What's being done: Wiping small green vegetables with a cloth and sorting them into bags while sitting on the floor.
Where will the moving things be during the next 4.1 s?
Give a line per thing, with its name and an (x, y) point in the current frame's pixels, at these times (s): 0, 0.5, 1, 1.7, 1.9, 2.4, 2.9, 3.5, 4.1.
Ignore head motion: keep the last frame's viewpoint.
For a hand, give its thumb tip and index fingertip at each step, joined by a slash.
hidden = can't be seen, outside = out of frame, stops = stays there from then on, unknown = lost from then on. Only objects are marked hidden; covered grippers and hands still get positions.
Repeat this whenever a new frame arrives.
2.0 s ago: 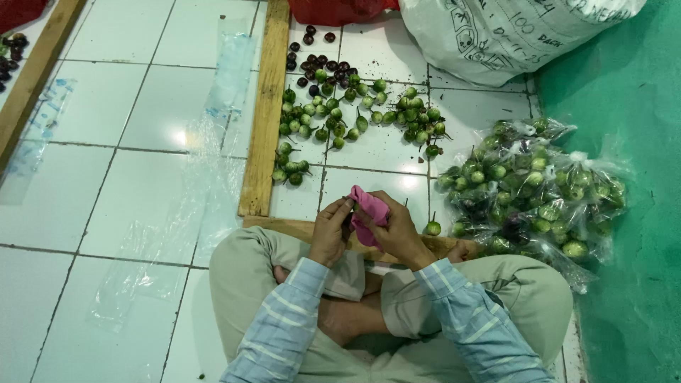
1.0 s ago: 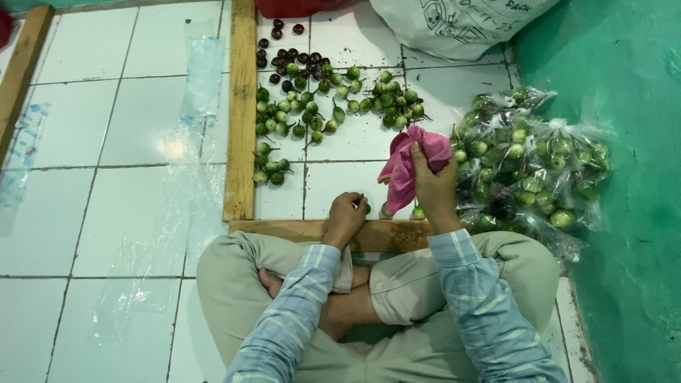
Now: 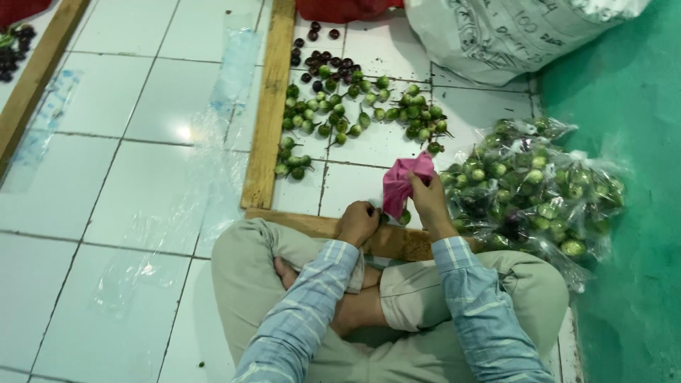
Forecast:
small clear plastic bag: (158, 229) (158, 229) (158, 229) (158, 229) (160, 243) (169, 232) (165, 232) (215, 161) (328, 206)
left hand: (376, 210)/(374, 213) (335, 198)/(331, 195) (223, 195)/(219, 198) (218, 199)/(213, 199) (223, 200)/(225, 201) (224, 201)/(233, 202) (204, 208)/(197, 203) (239, 171)/(237, 165) (334, 194)/(336, 200)
right hand: (409, 173)/(411, 173) (358, 210)/(357, 201) (266, 219)/(265, 216) (222, 200)/(236, 183) (223, 203)/(232, 188) (226, 206)/(232, 184) (226, 206)/(230, 194) (265, 154)/(266, 161) (340, 201)/(335, 197)

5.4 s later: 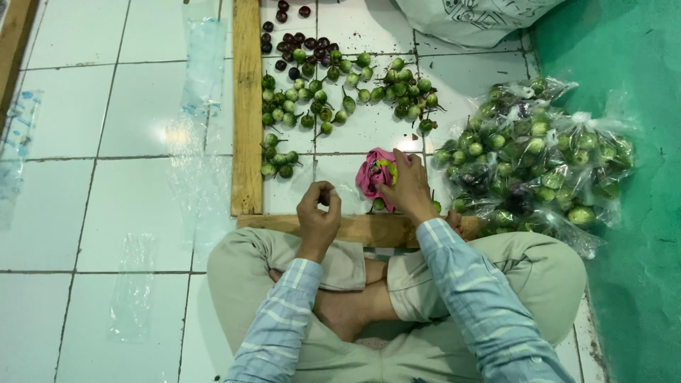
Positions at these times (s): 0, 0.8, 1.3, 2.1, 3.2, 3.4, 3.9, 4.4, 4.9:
small round green eggplant: hidden hidden (346, 195) (349, 209) hidden hidden hidden hidden hidden
small round green eggplant: (435, 206) (435, 206) (435, 206) (435, 206) (401, 193) (393, 190) (339, 206) (338, 205) (345, 203)
right hand: (380, 187)/(394, 154) (391, 211)/(407, 199) (341, 208)/(346, 184) (352, 212)/(350, 207) (426, 204)/(434, 202) (389, 194)/(393, 179) (340, 214)/(336, 194) (344, 211)/(338, 195) (352, 203)/(350, 196)

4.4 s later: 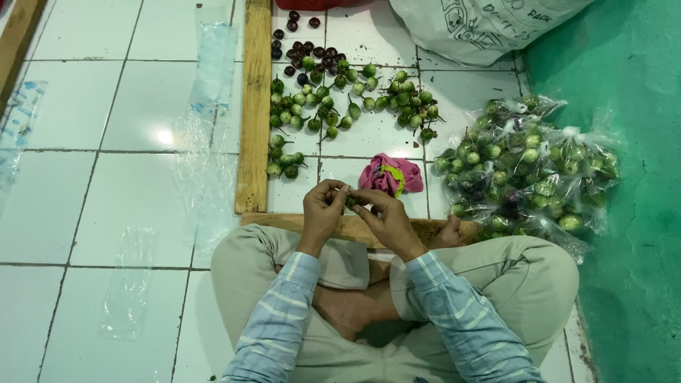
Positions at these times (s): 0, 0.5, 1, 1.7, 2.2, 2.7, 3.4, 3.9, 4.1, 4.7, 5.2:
small clear plastic bag: (350, 204) (356, 203) (359, 203) (362, 208) (355, 203) (358, 202) (355, 203) (353, 206) (365, 194) (380, 217) (361, 258)
small round green eggplant: (381, 205) (381, 205) (381, 205) (395, 204) (404, 203) (412, 183) (357, 203) hidden hidden hidden hidden
left hand: (346, 187)/(348, 189) (347, 194)/(354, 191) (344, 190)/(351, 186) (348, 192)/(351, 192) (344, 189)/(347, 189) (346, 188)/(350, 188) (350, 190)/(353, 189) (340, 188)/(343, 184) (329, 193)/(338, 186) (379, 211)/(387, 221) (374, 230)/(383, 233)
right hand: (356, 207)/(350, 191) (363, 200)/(361, 193) (379, 185)/(378, 178) (374, 204)/(382, 200) (395, 209)/(397, 204) (414, 181)/(406, 173) (354, 210)/(359, 190) (364, 215)/(362, 217) (365, 207)/(368, 214) (395, 180)/(396, 183) (385, 219)/(376, 212)

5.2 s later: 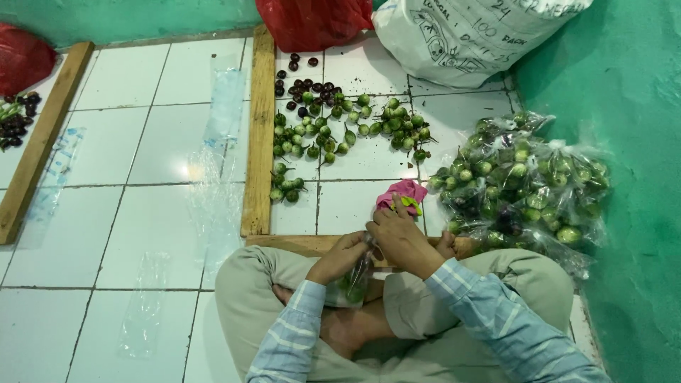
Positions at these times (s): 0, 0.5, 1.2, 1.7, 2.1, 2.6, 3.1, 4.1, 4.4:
small clear plastic bag: (356, 274) (354, 264) (367, 241) (385, 261) (379, 243) (368, 234) stops
left hand: (368, 247)/(377, 249) (373, 246)/(376, 255) (363, 243)/(361, 243) (384, 235)/(387, 239) (375, 229)/(378, 231) (358, 228)/(362, 222) (366, 225)/(367, 223) (364, 221)/(364, 224) (356, 215)/(363, 213)
right hand: (378, 236)/(370, 229) (383, 239)/(377, 248) (385, 219)/(385, 227) (373, 236)/(367, 230) (373, 221)/(370, 216) (365, 236)/(356, 220) (374, 225)/(365, 210) (370, 225)/(367, 225) (367, 231)/(374, 218)

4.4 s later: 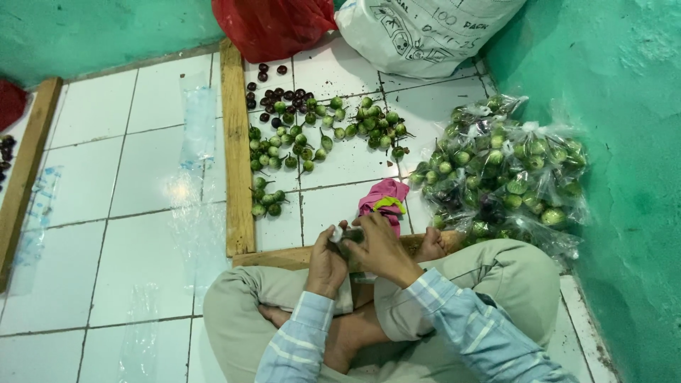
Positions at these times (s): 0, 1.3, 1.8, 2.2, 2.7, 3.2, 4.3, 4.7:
pink cloth: (384, 202) (384, 202) (384, 202) (384, 202) (384, 202) (384, 202) (378, 219) (361, 228)
small clear plastic bag: (347, 243) (561, 177) (549, 187) (542, 199) (541, 206) (553, 210) stops
left hand: (335, 225)/(343, 222) (548, 176)/(545, 174) (538, 183)/(536, 189) (529, 196)/(527, 199) (510, 201)/(508, 206) (408, 225)/(406, 216) (366, 216)/(367, 217) (353, 210)/(359, 211)
right hand: (346, 242)/(353, 227) (531, 191)/(571, 185) (544, 197)/(547, 203) (535, 209)/(554, 210) (548, 215)/(566, 214) (453, 196)/(470, 180) (382, 217)/(382, 214) (366, 199)/(378, 200)

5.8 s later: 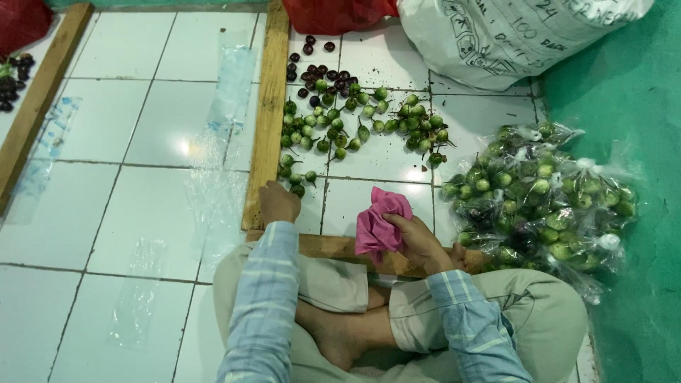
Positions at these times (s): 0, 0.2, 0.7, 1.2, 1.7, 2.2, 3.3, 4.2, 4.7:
pink cloth: (382, 221) (388, 210) (374, 214) (379, 217) (389, 209) (385, 207) (389, 212) (395, 210) (381, 210)
small round green eggplant: (306, 192) (312, 194) (360, 217) (366, 222) (377, 215) (371, 217) (380, 214) (387, 216) (364, 220)
left hand: (286, 194)/(276, 189) (319, 197)/(315, 190) (369, 219)/(369, 209) (370, 215)/(368, 213) (375, 213)/(374, 210) (373, 211)/(372, 210) (379, 216)/(381, 214) (380, 218)/(382, 215) (367, 215)/(368, 209)
right hand: (385, 216)/(383, 215) (393, 202)/(392, 203) (375, 210)/(374, 194) (368, 217)/(377, 202) (389, 196)/(384, 191) (374, 209)/(380, 191) (381, 206)/(383, 200) (402, 191)/(388, 198) (366, 220)/(374, 198)

